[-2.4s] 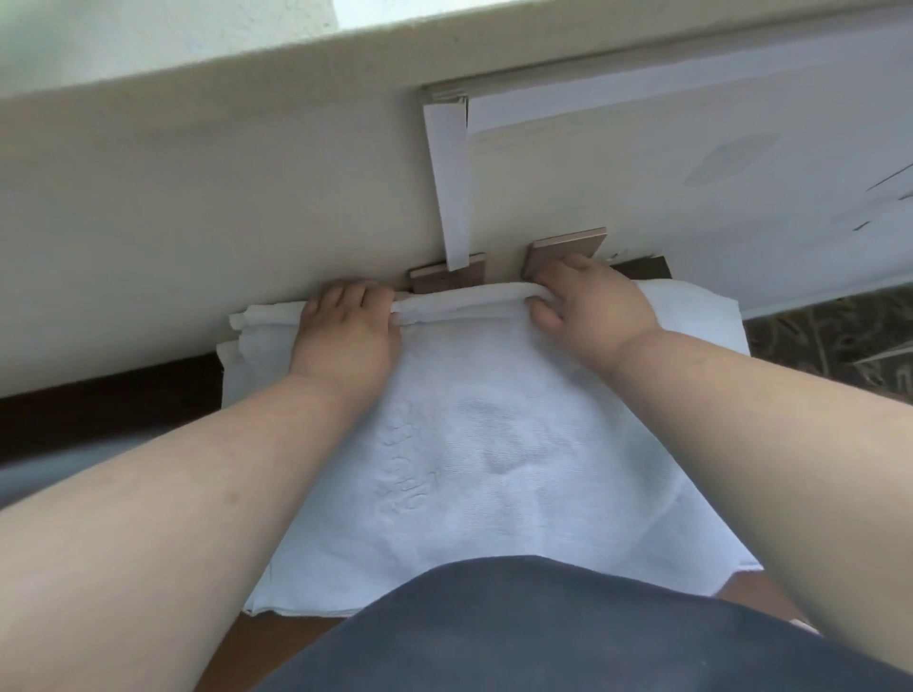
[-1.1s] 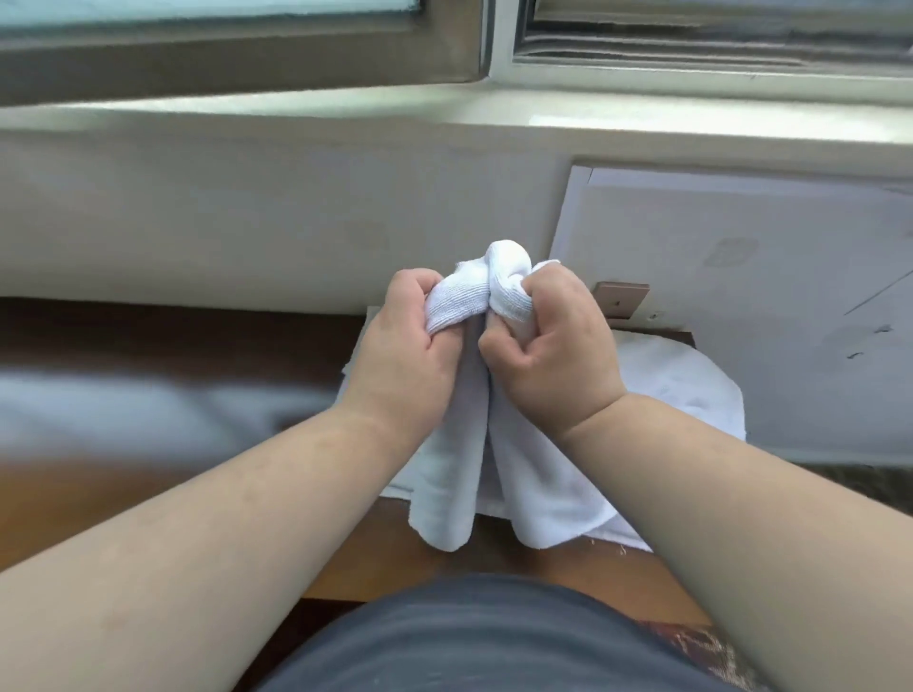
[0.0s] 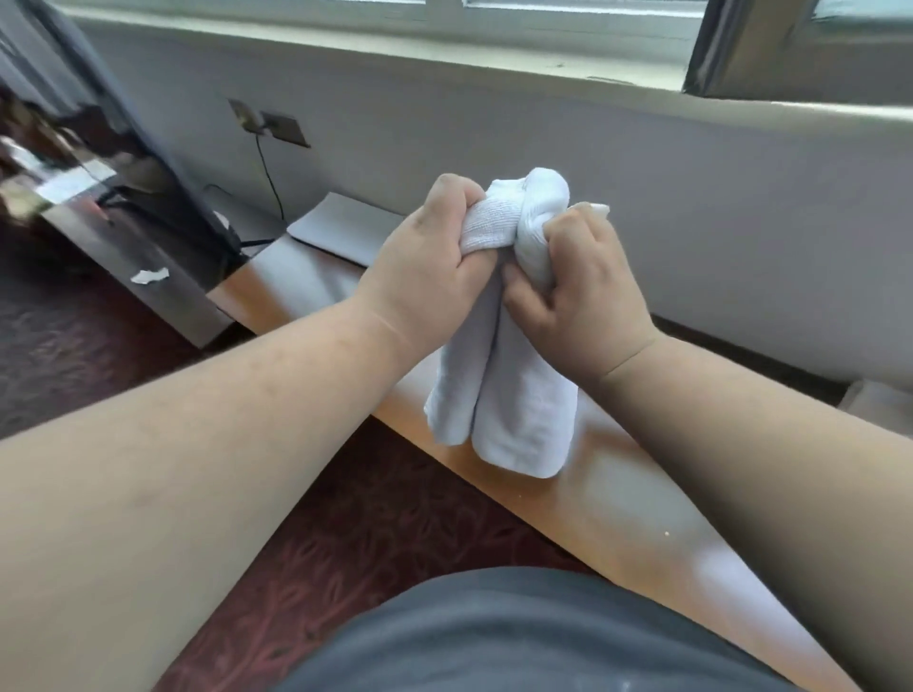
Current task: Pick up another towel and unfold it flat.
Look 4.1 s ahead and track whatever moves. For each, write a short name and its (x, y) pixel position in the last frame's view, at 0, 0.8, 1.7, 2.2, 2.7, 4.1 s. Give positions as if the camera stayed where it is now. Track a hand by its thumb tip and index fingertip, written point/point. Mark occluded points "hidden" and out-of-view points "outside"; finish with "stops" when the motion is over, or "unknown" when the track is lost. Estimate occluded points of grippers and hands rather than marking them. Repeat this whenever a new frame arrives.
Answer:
white towel with embossed lettering: (506, 328) (385, 289) (440, 310) (482, 310) (528, 315) (537, 311)
left hand: (483, 236)/(481, 217) (371, 246)/(377, 229) (481, 256)/(492, 262) (575, 238)/(575, 241) (602, 367)/(613, 361) (637, 373)/(655, 351)
right hand: (520, 262)/(548, 265) (393, 263)/(404, 260) (471, 318)/(507, 301) (509, 324)/(516, 332) (609, 430)/(629, 433) (593, 455)/(630, 450)

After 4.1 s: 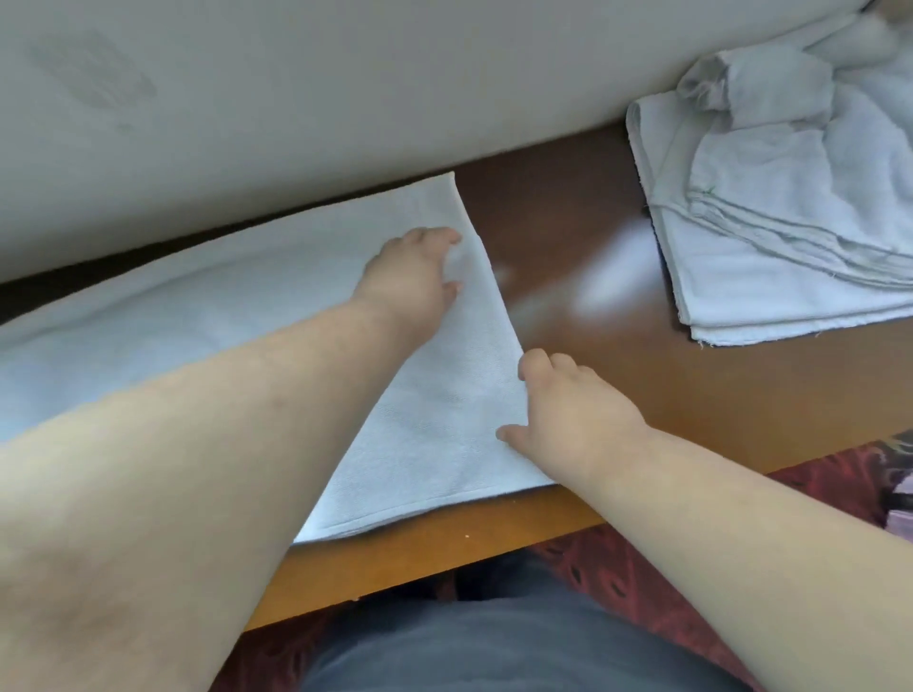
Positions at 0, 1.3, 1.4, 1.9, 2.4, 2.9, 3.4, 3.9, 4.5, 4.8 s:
white towel with embossed lettering: (271, 307) (126, 473) (83, 479) (153, 449) (215, 414) (218, 404) (322, 366) (280, 397) (223, 457) (174, 416)
left hand: (457, 278)/(453, 233) outside outside outside outside (309, 455)/(281, 391) (351, 433)/(340, 374) (85, 477)/outside (38, 573)/(84, 538) (52, 572)/(58, 571)
right hand: (501, 425)/(527, 380) outside outside outside (134, 341)/(143, 290) (373, 299)/(393, 249) (403, 279)/(424, 232) (167, 367)/(181, 332) (34, 449)/(28, 445) (10, 582)/outside

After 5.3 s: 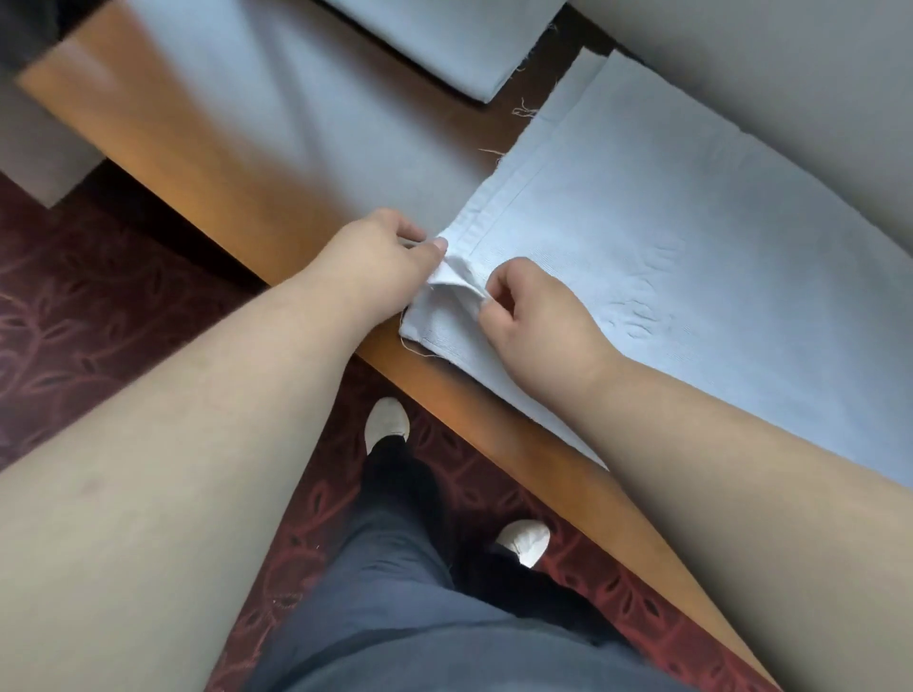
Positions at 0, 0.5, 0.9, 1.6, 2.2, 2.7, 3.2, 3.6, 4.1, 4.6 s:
white towel with embossed lettering: (713, 342) (701, 336) (699, 332) (641, 323) (639, 317) (645, 314) (620, 312) (640, 322) (641, 332) (708, 335)
left hand: (445, 231)/(425, 238) (418, 265)/(423, 269) (434, 290)/(441, 289) (568, 84)/(575, 68) (574, 97)/(588, 87) (573, 88)/(586, 64) (589, 34)/(572, 74) (596, 35)/(580, 45) (612, 9)/(604, 18) (612, 66)/(602, 1)
right hand: (487, 300)/(490, 306) (449, 295)/(472, 314) (423, 279)/(435, 294) (571, 114)/(561, 139) (616, 34)/(621, 52) (620, 45)/(627, 70) (619, 20)/(598, 41) (628, 63)/(630, 63) (632, 62)/(652, 69) (618, 157)/(654, 122)

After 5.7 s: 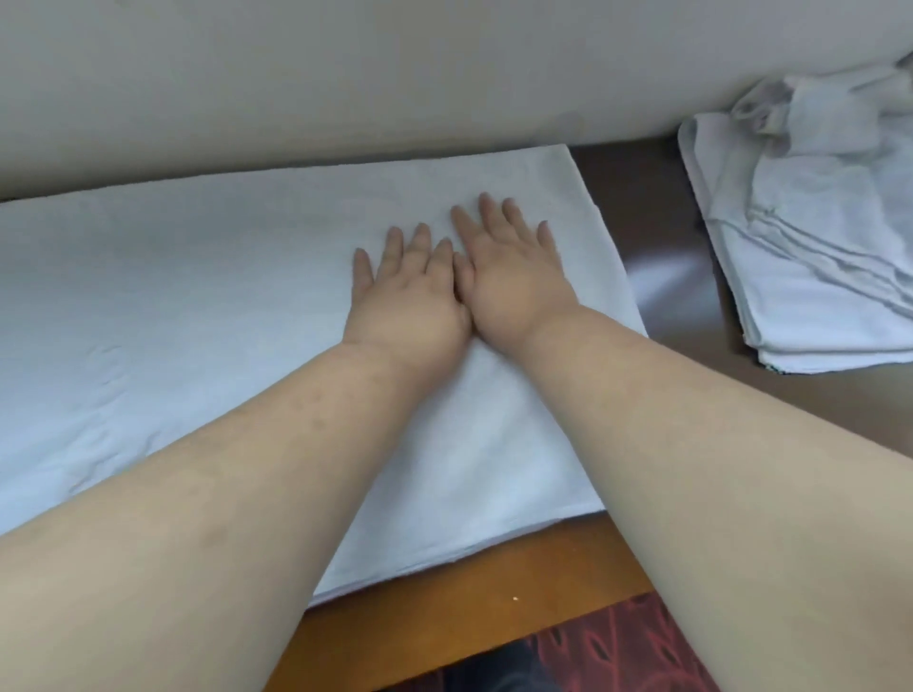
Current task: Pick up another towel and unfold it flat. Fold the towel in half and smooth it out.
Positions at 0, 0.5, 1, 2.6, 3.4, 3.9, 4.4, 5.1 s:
white towel with embossed lettering: (292, 350) (292, 350) (292, 350) (381, 278) (263, 396) outside (10, 421) (96, 416)
left hand: (451, 283)/(439, 230) (416, 470)/(382, 387) (181, 549)/(130, 471) (601, 216)/(605, 204) (240, 191)/(258, 116) outside outside (107, 401)/(29, 338)
right hand: (454, 250)/(463, 200) (457, 416)/(474, 345) (497, 477)/(539, 404) (650, 429)/(662, 451) (217, 589)/(304, 612) outside outside (113, 271)/(67, 238)

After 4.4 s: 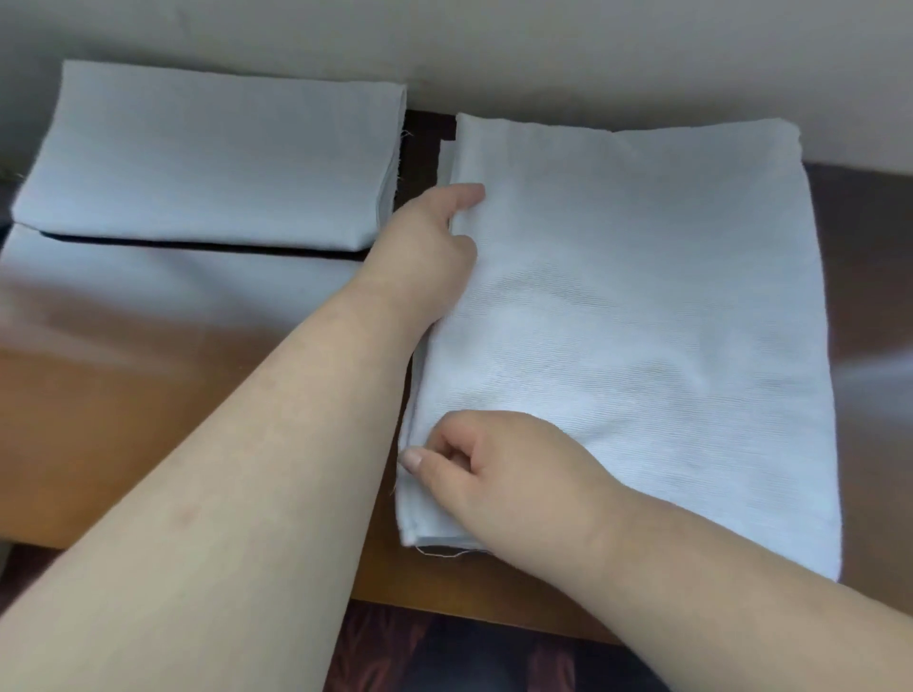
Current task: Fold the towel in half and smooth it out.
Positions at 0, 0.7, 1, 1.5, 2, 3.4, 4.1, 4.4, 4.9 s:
white towel with embossed lettering: (628, 328) (605, 337) (658, 350) (753, 357) (770, 352) (770, 352) (770, 352) (770, 352) (761, 373)
left hand: (452, 241)/(479, 186) (674, 335)/(620, 261) (681, 369)/(695, 289) (798, 392)/(788, 316) (726, 283)/(720, 217) (594, 288)/(542, 238) (733, 311)/(722, 242) (624, 437)/(603, 351) (529, 511)/(517, 453)
right hand: (397, 446)/(434, 472) (650, 217)/(609, 177) (762, 260)/(750, 207) (823, 356)/(809, 292) (748, 254)/(747, 201) outside (784, 327)/(785, 257) (877, 469)/(881, 375) outside/(901, 468)

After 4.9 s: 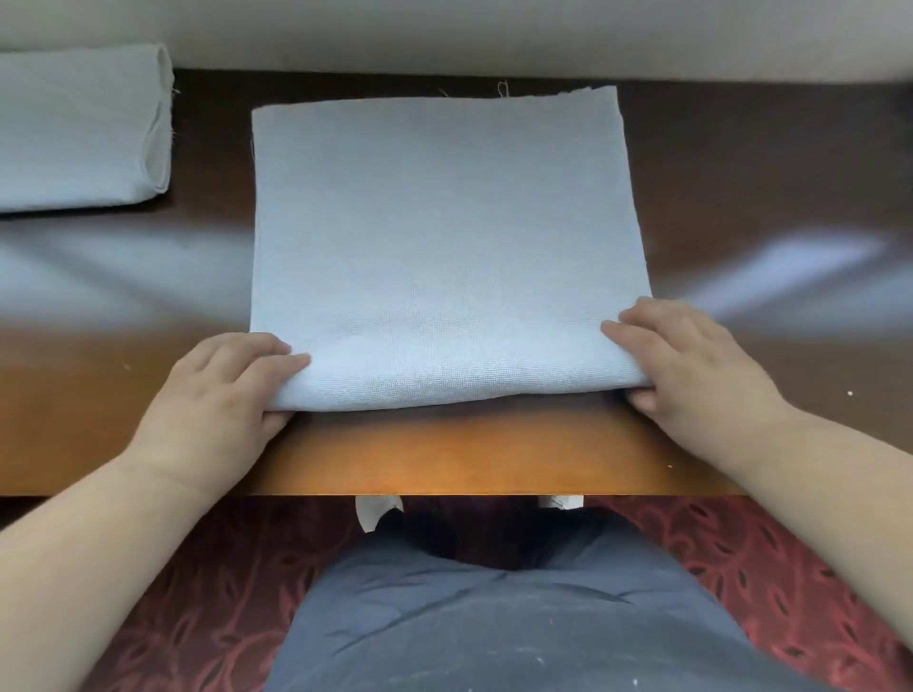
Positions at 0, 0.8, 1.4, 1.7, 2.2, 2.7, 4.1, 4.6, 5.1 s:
white towel with embossed lettering: (449, 250) (459, 298) (455, 170) (457, 175) (463, 175) (463, 175) (480, 199) (313, 112) outside
left hand: (291, 397)/(292, 356) (263, 428)/(280, 390) (259, 48)/(290, 111) (289, 123)/(265, 135) (440, 134)/(420, 49) (373, 140)/(337, 87) (341, 153)/(332, 202) (23, 32)/(53, 99) outside
right hand: (641, 395)/(616, 323) (675, 417)/(651, 366) (635, 100)/(641, 100) (640, 107)/(647, 115) (555, 105)/(567, 35) (553, 140)/(594, 89) (614, 151)/(599, 195) (503, 28)/(471, 81) outside

